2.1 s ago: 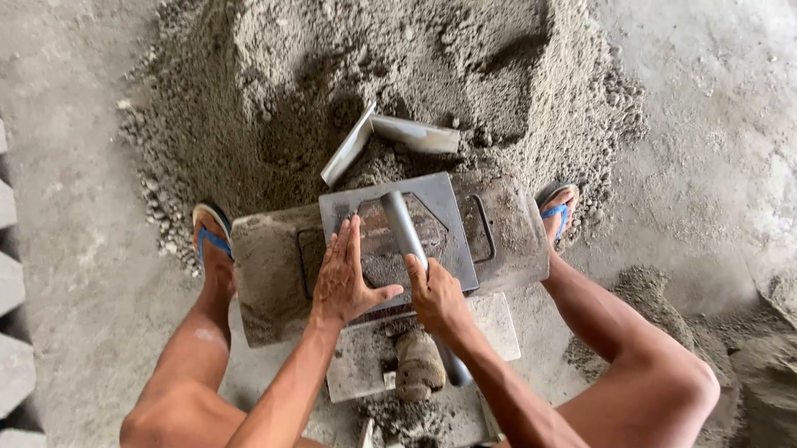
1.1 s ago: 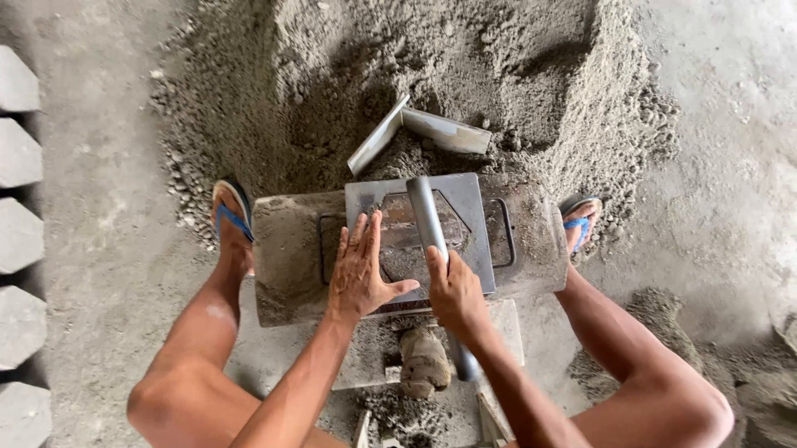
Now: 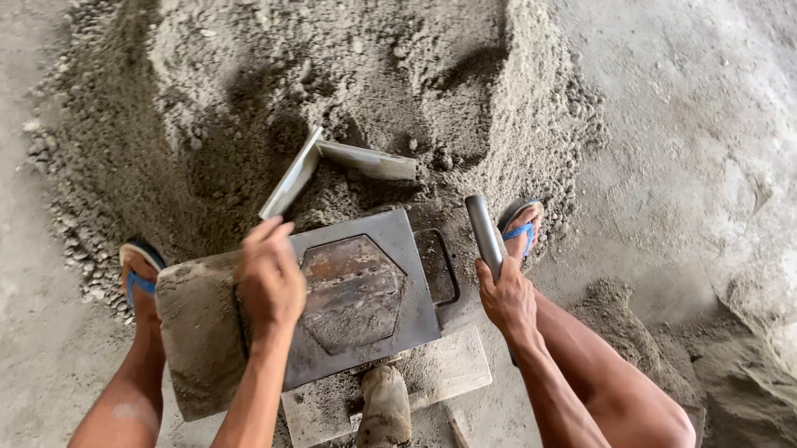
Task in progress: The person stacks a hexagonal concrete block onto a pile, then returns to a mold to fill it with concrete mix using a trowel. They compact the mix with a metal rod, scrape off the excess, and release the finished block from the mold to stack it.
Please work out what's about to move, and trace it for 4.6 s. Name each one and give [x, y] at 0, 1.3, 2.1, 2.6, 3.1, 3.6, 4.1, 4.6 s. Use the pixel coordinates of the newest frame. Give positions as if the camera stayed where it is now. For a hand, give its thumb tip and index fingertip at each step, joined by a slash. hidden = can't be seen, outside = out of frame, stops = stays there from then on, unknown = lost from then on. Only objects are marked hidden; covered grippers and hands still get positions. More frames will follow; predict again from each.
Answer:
metal rod: [492, 264] [507, 250] stops
steel mold with handles: [352, 296] [354, 290] [350, 278] [392, 425] [388, 384] stops
rusty hexagonal press plate: [351, 294] [353, 291] [346, 280] [393, 446] [388, 443] [388, 443] hidden hidden
left hand: [281, 240]/[290, 230] [221, 293]/[223, 296] [238, 265]/[250, 288] [284, 421]/[299, 440] [305, 394]/[305, 392] [130, 327]/[146, 312] [52, 280]/[65, 266] [86, 299]/[89, 276]
right hand: [479, 259]/[494, 275] [441, 247]/[444, 226] [427, 225]/[425, 222] [470, 369]/[462, 364] [458, 351]/[457, 341] [228, 430]/[202, 409] [171, 431]/[144, 426] [212, 337]/[177, 333]

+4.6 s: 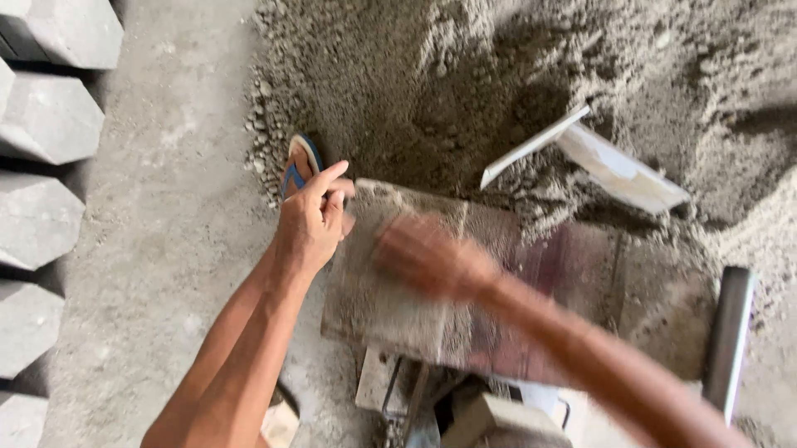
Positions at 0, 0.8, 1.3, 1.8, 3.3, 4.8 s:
rusty hexagonal press plate: hidden outside outside [396, 321] [403, 329] hidden
hexagonal concrete block: [498, 426] [498, 426] [498, 426] [498, 426] outside hidden
left hand: [341, 190]/[348, 168] outside outside [415, 337]/[390, 313] [437, 425]/[493, 389] unknown
right hand: [405, 286]/[373, 263] outside outside [419, 316]/[394, 306] outside/[648, 412] unknown

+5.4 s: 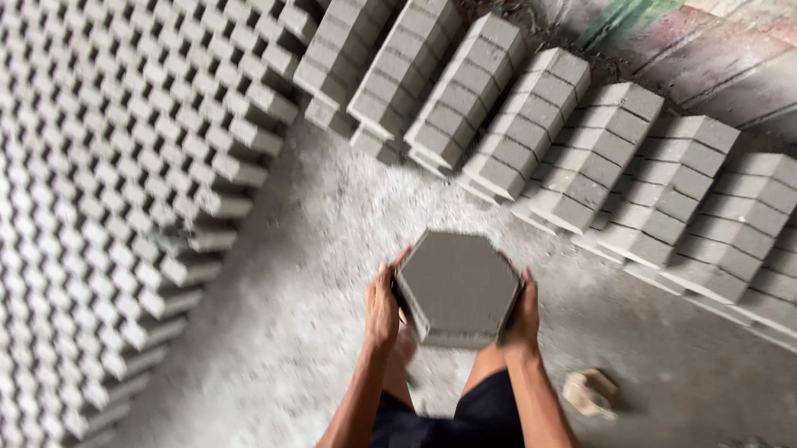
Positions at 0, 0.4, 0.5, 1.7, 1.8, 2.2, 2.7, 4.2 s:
hexagonal concrete block: [457, 286] [403, 179] [407, 171] hidden hidden hidden hidden hidden
left hand: [386, 260]/[412, 249] [371, 160]/[385, 161] [376, 158]/[386, 158] [395, 170]/[397, 170] [397, 166]/[400, 166] [399, 161]/[401, 162] [393, 189]/[388, 178] outside
right hand: [524, 267]/[496, 254] [443, 187]/[430, 180] [440, 177]/[429, 172] [404, 203]/[408, 215] [405, 206]/[410, 219] [404, 207]/[410, 220] [393, 217]/[393, 220] outside

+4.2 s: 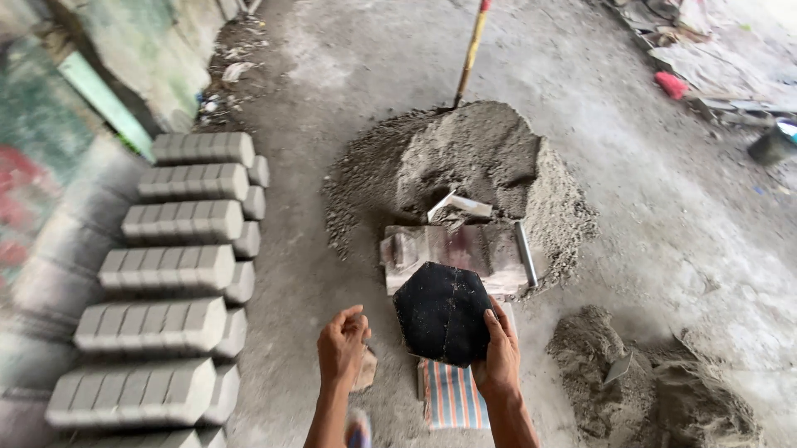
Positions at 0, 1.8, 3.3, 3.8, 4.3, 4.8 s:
steel mold with handles: hidden [463, 308] [463, 308] [463, 308] [464, 313] [473, 277]
black hexagonal plate: [443, 314] [462, 249] stops
left hand: [361, 319]/[363, 314] [438, 289]/[427, 298] [457, 226]/[458, 229] [461, 270]/[461, 274] [434, 285]/[432, 292] [432, 249]/[429, 243]
right hand: [485, 315]/[484, 299] [499, 288]/[505, 289] [473, 234]/[472, 242] [490, 258]/[491, 266] [498, 293]/[496, 301] [512, 242]/[508, 250]

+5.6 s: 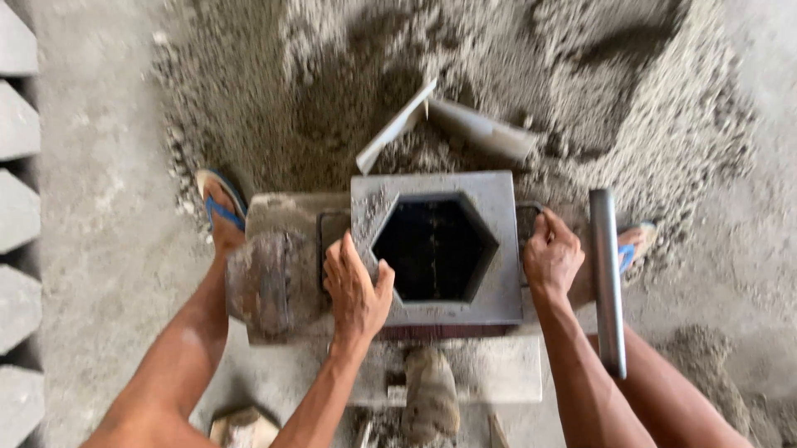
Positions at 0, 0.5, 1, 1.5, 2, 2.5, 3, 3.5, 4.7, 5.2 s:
flat metal scraper: [395, 127] [421, 88] outside outside [381, 64] [372, 50] [370, 104] [392, 225] [319, 105] [376, 172]
flat metal scraper: [482, 129] [458, 99] outside [499, 1] [492, 80] [527, 69] [495, 131] [500, 189] [405, 114] [477, 132]
left hand: [383, 267]/[349, 236] [418, 115]/[408, 115] outside [416, 14]/[412, 27] [387, 72]/[390, 95] [372, 71]/[379, 97] [359, 131]/[358, 139] [401, 261]/[382, 229] [315, 94]/[312, 97] [378, 210]/[369, 184]
right hand: [540, 218]/[539, 209] [484, 112]/[479, 114] outside [510, 39]/[501, 33] [494, 97]/[487, 105] [521, 113]/[507, 101] [513, 152]/[499, 155] [530, 234]/[513, 182] [419, 111]/[424, 119] [523, 152]/[498, 138]

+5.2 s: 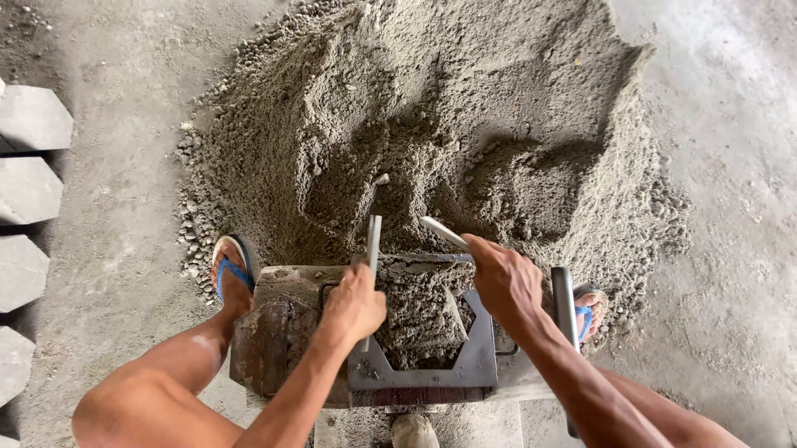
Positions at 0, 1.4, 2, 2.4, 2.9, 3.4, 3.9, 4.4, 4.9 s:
flat metal scraper: [372, 261] [427, 288] [354, 275] [397, 281] [455, 203] [434, 205] stops
flat metal scraper: [451, 236] [426, 382] [428, 265] [468, 312] [520, 215] [456, 190] [455, 202] [454, 214] [453, 227]
wooden hexagonal tamper: hidden hidden hidden hidden hidden hidden outside outside [97, 410]
left hand: [374, 297]/[367, 274] [405, 303]/[426, 288] [352, 295]/[347, 276] [393, 326]/[389, 297] [433, 211]/[444, 207] [347, 223]/[343, 229] [126, 447]/[132, 436] outside [266, 315]/[245, 268]
right hand: [484, 254]/[466, 242] [457, 360]/[447, 364] [456, 261]/[451, 265] [483, 321]/[470, 312] [510, 232]/[515, 230] [429, 204]/[440, 217] outside outside [484, 302]/[492, 288]

